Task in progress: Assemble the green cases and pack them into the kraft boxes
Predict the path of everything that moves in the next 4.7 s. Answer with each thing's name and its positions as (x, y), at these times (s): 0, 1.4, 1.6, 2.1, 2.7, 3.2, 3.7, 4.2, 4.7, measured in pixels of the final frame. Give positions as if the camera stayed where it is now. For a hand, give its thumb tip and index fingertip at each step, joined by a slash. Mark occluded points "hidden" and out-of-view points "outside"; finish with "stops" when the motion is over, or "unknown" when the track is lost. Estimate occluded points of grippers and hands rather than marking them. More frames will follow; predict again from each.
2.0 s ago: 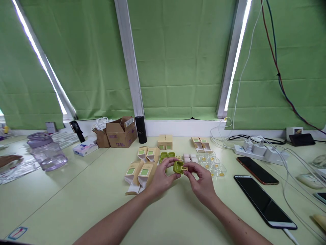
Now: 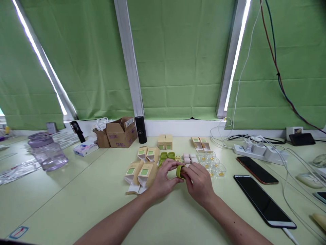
left hand: (184, 180)/(184, 166) (178, 166)/(178, 167) stops
right hand: (185, 171)/(182, 174) (187, 173)/(182, 160) stops

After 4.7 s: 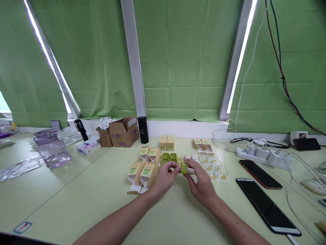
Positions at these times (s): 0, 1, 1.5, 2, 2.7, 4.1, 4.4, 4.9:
left hand: (181, 166)/(179, 170) (178, 168)/(177, 160) (182, 174)/(183, 162) (182, 174)/(183, 162) (182, 174)/(183, 162) (179, 171)/(181, 160) (179, 173)/(183, 161) (181, 177)/(187, 165)
right hand: (188, 173)/(185, 161) (190, 172)/(185, 160) (188, 174)/(182, 169) (188, 174)/(181, 168) (188, 173)/(182, 169) (189, 170)/(186, 165) (191, 164)/(190, 170) (188, 166)/(187, 173)

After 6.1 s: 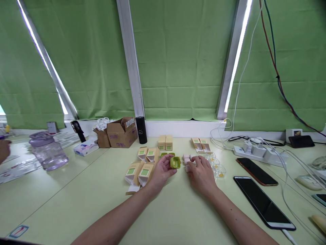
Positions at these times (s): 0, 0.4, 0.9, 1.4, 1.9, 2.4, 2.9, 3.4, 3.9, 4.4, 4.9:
green case cap: (175, 163) (174, 162) (173, 161) (174, 162) (174, 162) (174, 163) (176, 164) (178, 167) (179, 168) (180, 168) (180, 166)
white cylindrical insert: (187, 168) (187, 168) (191, 159) (188, 161) (190, 165) (189, 165) (186, 164) (185, 167) stops
left hand: (179, 171)/(173, 157) (179, 171)/(173, 157) (178, 168)/(172, 156) (178, 169)/(174, 156) (178, 169)/(174, 156) (179, 170)/(175, 157) (177, 172)/(177, 159) (178, 175)/(180, 161) (179, 176)/(180, 163) (180, 176)/(180, 163) (184, 171)/(182, 161)
right hand: (192, 170)/(188, 166) (192, 168)/(188, 167) (193, 158)/(190, 160) (191, 162)/(188, 161) (188, 167)/(190, 161) (185, 169)/(188, 162) (186, 164)/(184, 162) (184, 166)/(182, 165) (185, 166)/(182, 168) (183, 166)/(182, 171) (184, 165)/(184, 172)

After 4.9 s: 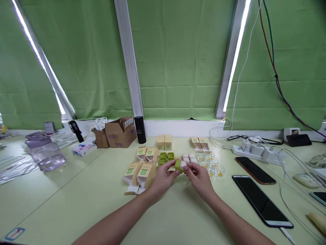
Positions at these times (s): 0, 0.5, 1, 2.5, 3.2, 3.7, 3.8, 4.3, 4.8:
left hand: (182, 171)/(181, 161) (177, 166)/(183, 163) (180, 168)/(183, 158) (182, 171)/(180, 159) (182, 167)/(181, 161) (182, 167)/(181, 161) (181, 167)/(182, 161) (182, 167)/(180, 157) (173, 165)/(172, 156)
right hand: (183, 165)/(183, 172) (183, 174)/(179, 164) (184, 173)/(178, 163) (183, 173)/(177, 161) (182, 172)/(176, 164) (181, 172)/(175, 164) (181, 172)/(175, 164) (182, 172)/(180, 161) (187, 162)/(186, 159)

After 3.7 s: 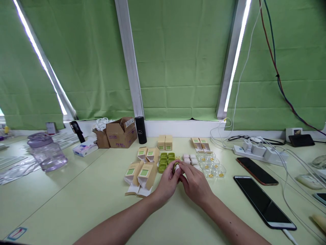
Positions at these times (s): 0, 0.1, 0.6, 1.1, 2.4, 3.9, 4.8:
green case cap: (176, 166) (176, 166) (177, 165) (183, 163) (177, 163) (168, 160) (168, 159)
small yellow loop handle: hidden hidden hidden (177, 161) (172, 161) (164, 157) (164, 157)
white cylindrical insert: (178, 168) (178, 168) (180, 168) (188, 165) (181, 167) (172, 160) (172, 159)
clear plastic cover with yellow sticker: hidden hidden hidden hidden hidden (183, 179) (187, 166)
left hand: (183, 167)/(182, 161) (182, 167)/(182, 161) (182, 168)/(181, 157) (174, 165)/(173, 156) (180, 167)/(177, 157) (170, 157)/(170, 163) (169, 157)/(170, 165)
right hand: (182, 173)/(176, 165) (182, 172)/(176, 165) (183, 173)/(181, 161) (188, 162)/(187, 160) (186, 167)/(184, 171) (188, 186)/(182, 172) (191, 163)/(187, 159)

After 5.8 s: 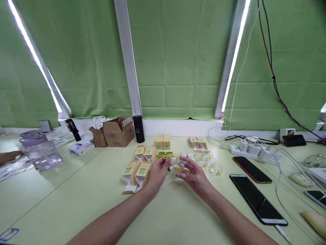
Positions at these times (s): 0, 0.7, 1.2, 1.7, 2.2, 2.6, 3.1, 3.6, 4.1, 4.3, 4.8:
green case cap: (169, 159) (171, 161) (173, 163) (175, 163) (176, 167) (176, 167) (179, 164) stops
small yellow loop handle: (164, 157) (167, 159) (169, 160) (171, 161) (174, 161) (175, 162) (178, 159) stops
white cylindrical insert: (173, 161) (176, 164) (177, 166) (178, 167) hidden hidden hidden hidden hidden (185, 166) (184, 166)
clear plastic cover with yellow sticker: (180, 166) (179, 167) (179, 168) (179, 169) (178, 173) (178, 174) (180, 170) (181, 169) (183, 167) stops
left hand: (171, 158)/(171, 165) (174, 161)/(174, 162) (176, 163)/(174, 160) (178, 165)/(176, 162) (179, 167)/(177, 162) (178, 166)/(176, 161) (179, 171)/(176, 160) (178, 173)/(176, 160) (179, 172)/(175, 158) (180, 171)/(177, 160) (179, 167)/(174, 158)
right hand: (181, 176)/(182, 160) (182, 170)/(181, 160) (180, 170)/(180, 162) (179, 172)/(180, 163) (176, 177)/(178, 165) (176, 175)/(179, 163) (181, 168)/(182, 160) (183, 167)/(182, 160) (187, 163)/(183, 159) (189, 161)/(185, 160) (186, 165)/(185, 157)

